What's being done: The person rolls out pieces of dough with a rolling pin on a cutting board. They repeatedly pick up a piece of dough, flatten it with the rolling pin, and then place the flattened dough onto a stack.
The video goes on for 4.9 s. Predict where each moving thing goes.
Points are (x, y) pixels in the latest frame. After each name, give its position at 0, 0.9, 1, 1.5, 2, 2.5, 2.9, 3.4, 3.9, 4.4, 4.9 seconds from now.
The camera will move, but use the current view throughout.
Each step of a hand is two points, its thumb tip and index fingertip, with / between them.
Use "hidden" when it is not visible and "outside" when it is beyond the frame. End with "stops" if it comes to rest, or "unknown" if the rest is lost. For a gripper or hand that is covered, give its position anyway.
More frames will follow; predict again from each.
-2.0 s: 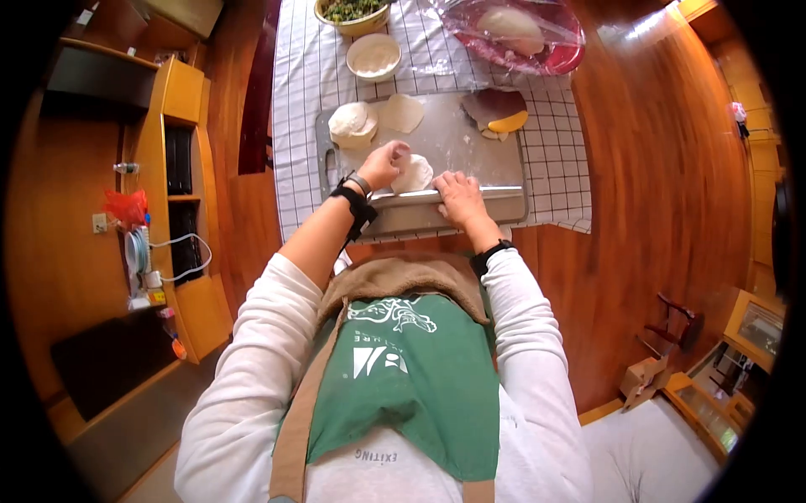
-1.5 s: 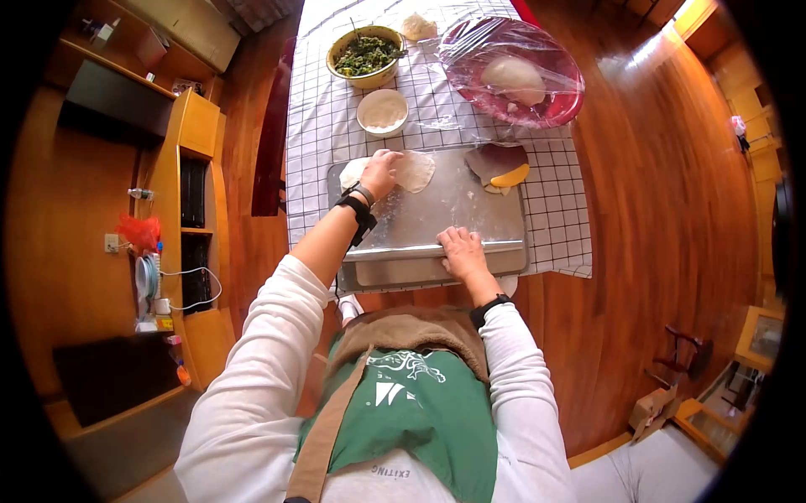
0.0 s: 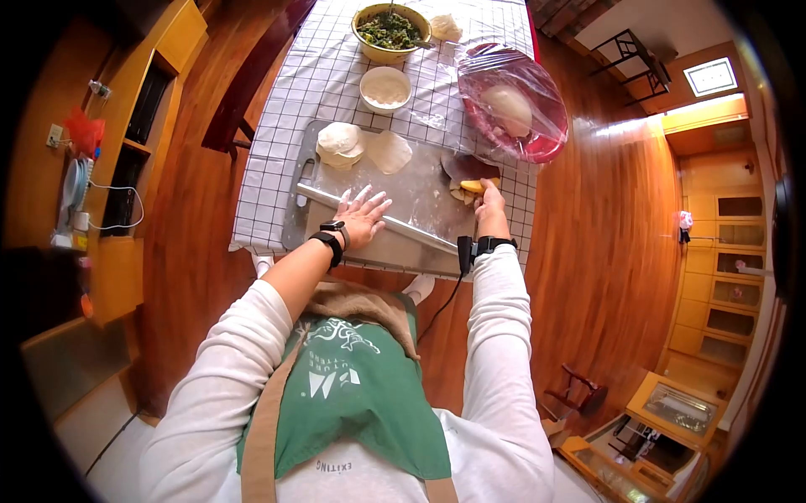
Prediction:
metal rolling pin: (389, 223) (384, 219) (384, 220) (386, 219) (422, 216) (429, 209) (448, 215) stops
small piece of dough: hidden (421, 196) (399, 201) (372, 183) (371, 208) (374, 206) (376, 205) (376, 206) hidden hidden hidden
dough scraper with yellow handle: (472, 176) (457, 156) stops
left hand: (382, 222)/(387, 199) (384, 206)/(384, 190) (384, 203)/(384, 187) (375, 187)/(376, 184) (362, 220)/(373, 208) (402, 199)/(406, 171) (380, 167)/(373, 142) (372, 206)/(373, 192) (412, 207)/(416, 181) (408, 205)/(413, 180) (408, 196)/(411, 170)
right hand: (481, 173)/(481, 181) (417, 198)/(421, 190) (399, 202)/(403, 196) (391, 230)/(396, 213) (425, 230)/(435, 214) (433, 226)/(445, 213) (445, 225)/(460, 219) (438, 216)/(455, 222) stops

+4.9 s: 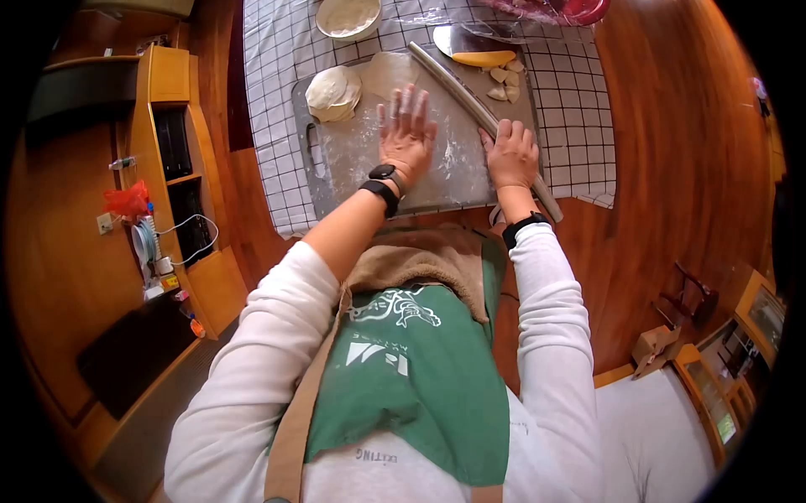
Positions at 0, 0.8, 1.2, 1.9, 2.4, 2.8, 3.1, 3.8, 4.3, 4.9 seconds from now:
metal rolling pin: (489, 123) (490, 124) (490, 127) (476, 133) (411, 179) (410, 172) (407, 156) (430, 154) (449, 156) (410, 167)
small piece of dough: hidden hidden hidden (408, 163) (409, 165) (409, 165) (409, 165) (409, 167) (406, 179) (406, 179)
left hand: (430, 119)/(418, 87) (425, 110)/(412, 79) (435, 138)/(429, 104) (405, 169)/(391, 153) (361, 176)/(351, 155) (362, 172)/(345, 144) (362, 152)/(344, 126) (397, 184)/(405, 167) (390, 156)/(378, 158) (360, 121)/(342, 95)
right hand: (483, 130)/(504, 129) (482, 132)/(502, 129) (482, 132)/(502, 131) (478, 151)/(497, 141) (418, 187)/(426, 169) (421, 168)/(430, 136) (420, 140)/(437, 103) (452, 162)/(446, 143) (468, 171)/(469, 149) (418, 145)/(429, 118)

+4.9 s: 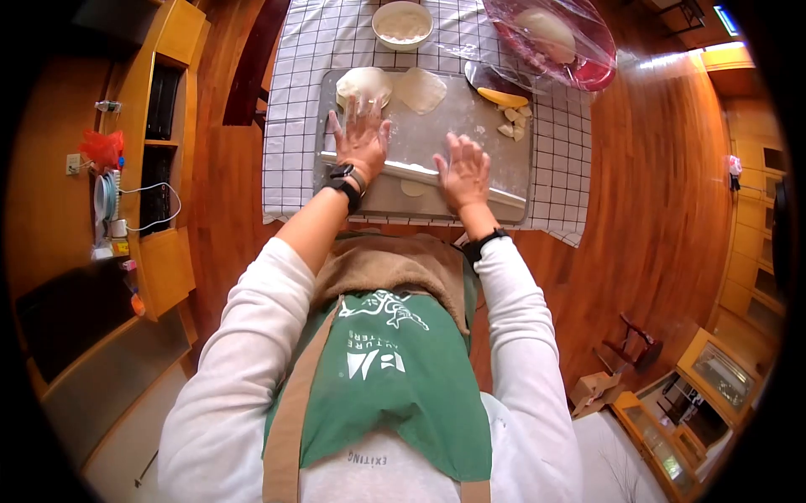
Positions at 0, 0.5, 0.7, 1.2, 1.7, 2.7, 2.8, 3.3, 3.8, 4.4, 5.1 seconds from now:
metal rolling pin: (422, 174) (420, 172) (444, 156) (487, 166) (464, 176) (451, 159) (446, 168) (450, 161) (473, 146) (472, 138) (481, 133)
small piece of dough: (413, 186) (413, 186) (414, 173) (430, 155) (444, 174) hidden hidden hidden (460, 154) (398, 143) (398, 142)
left hand: (387, 121)/(379, 93) (388, 137)/(383, 110) (402, 183)/(415, 171) (434, 156)/(428, 150) (428, 209)/(441, 184) (444, 154)/(446, 125) (436, 174)/(439, 144) (421, 160)/(424, 136) (466, 161)/(458, 128) (394, 162)/(405, 142) (410, 100)/(415, 79)
right hand: (434, 156)/(449, 135) (438, 178)/(443, 160) (458, 172)/(467, 155) (498, 191)/(511, 177) (474, 195)/(485, 177) (474, 132)/(497, 109) (460, 154)/(483, 131) (465, 167)/(478, 145) (486, 173)/(495, 161) (481, 170)/(493, 161) (483, 166)/(496, 158)

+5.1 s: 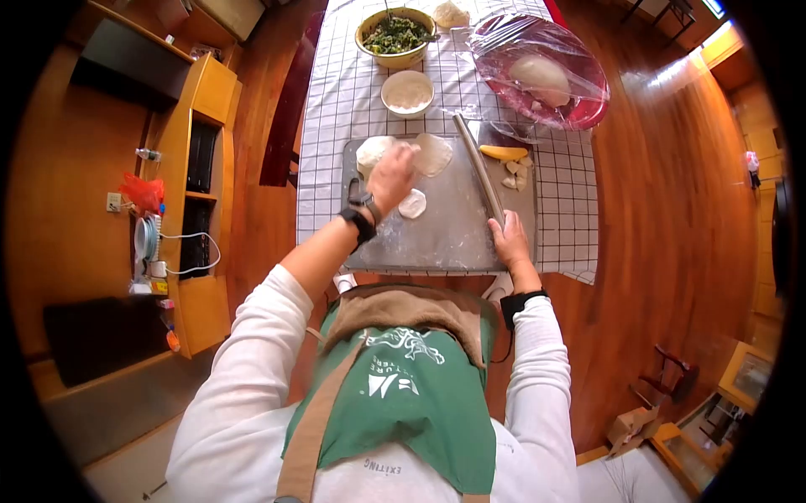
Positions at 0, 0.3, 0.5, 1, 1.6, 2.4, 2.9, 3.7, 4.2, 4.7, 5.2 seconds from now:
metal rolling pin: (486, 187) (488, 187) (488, 186) (489, 185) (490, 182) (489, 181) (490, 181) (488, 191) (457, 235) (457, 252) (452, 228)
small piece of dough: (412, 204) (412, 204) (412, 204) (412, 204) (415, 204) (416, 210) (441, 227) stops
left hand: (417, 165)/(418, 146) (407, 102)/(405, 93) (404, 97)/(403, 93) (448, 213)/(453, 210) (432, 229)/(428, 197) (417, 199)/(412, 194) (439, 244)/(443, 214) (430, 249)/(437, 222) (409, 237)/(398, 208) (436, 214)/(443, 206) (423, 202)/(419, 194)

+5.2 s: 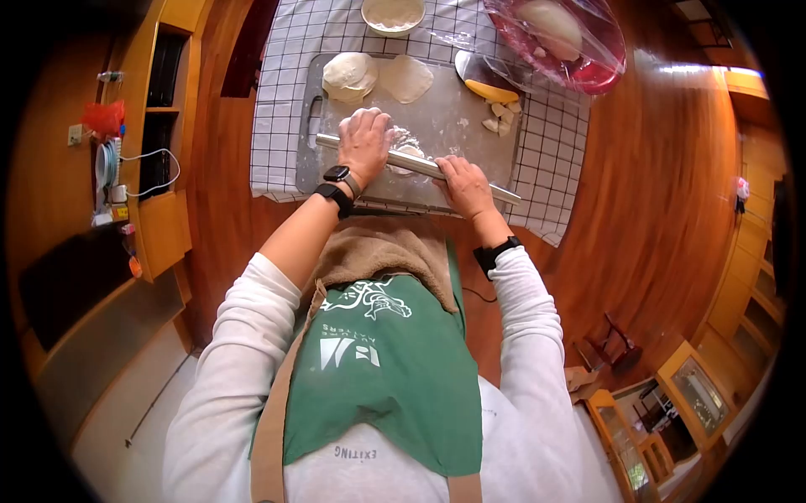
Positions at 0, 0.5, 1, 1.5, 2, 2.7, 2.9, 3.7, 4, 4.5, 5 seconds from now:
metal rolling pin: (419, 165) (410, 151) (408, 162) (414, 163) (420, 184) (416, 172) (413, 161) (408, 156) (409, 157) (407, 176) (408, 168)
left hand: (391, 132)/(387, 122) (377, 117)/(366, 89) (376, 137)/(368, 108) (400, 136)/(405, 128) (402, 148)/(401, 144) (416, 144)/(419, 140) (410, 143)/(413, 140) (413, 144)/(413, 141) (416, 148)/(418, 140) (411, 139)/(410, 131) (408, 142)/(411, 137)
right hand: (436, 180)/(438, 159) (434, 139)/(447, 114) (427, 157)/(443, 125) (436, 169)/(434, 150) (443, 192)/(442, 174) (437, 179)/(436, 160) (429, 161)/(432, 142) (429, 117)/(459, 95) (423, 127)/(456, 104) (427, 184)/(432, 166) (424, 150)/(444, 123)

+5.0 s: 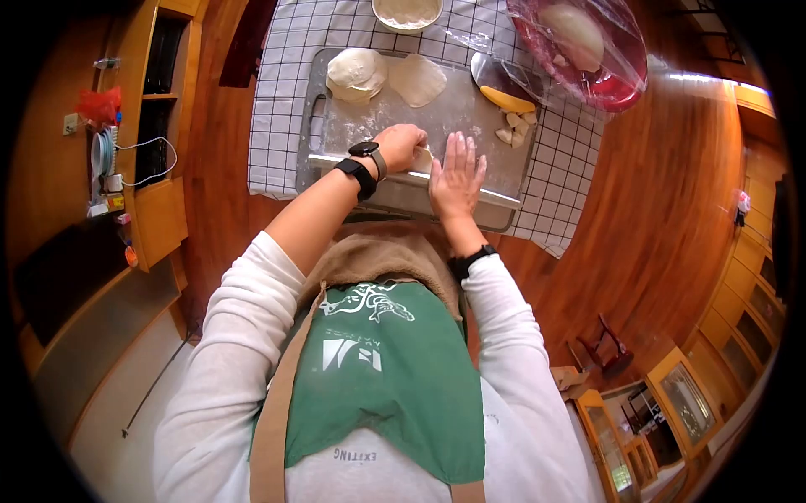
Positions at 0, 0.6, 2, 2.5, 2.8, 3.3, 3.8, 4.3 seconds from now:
right hand: (433, 158)/(456, 131) (427, 153)/(449, 129) (434, 194)/(441, 173) (433, 155)/(453, 126) (428, 153)/(451, 122) (419, 156)/(453, 125) (429, 197)/(432, 178) (437, 160)/(457, 132)

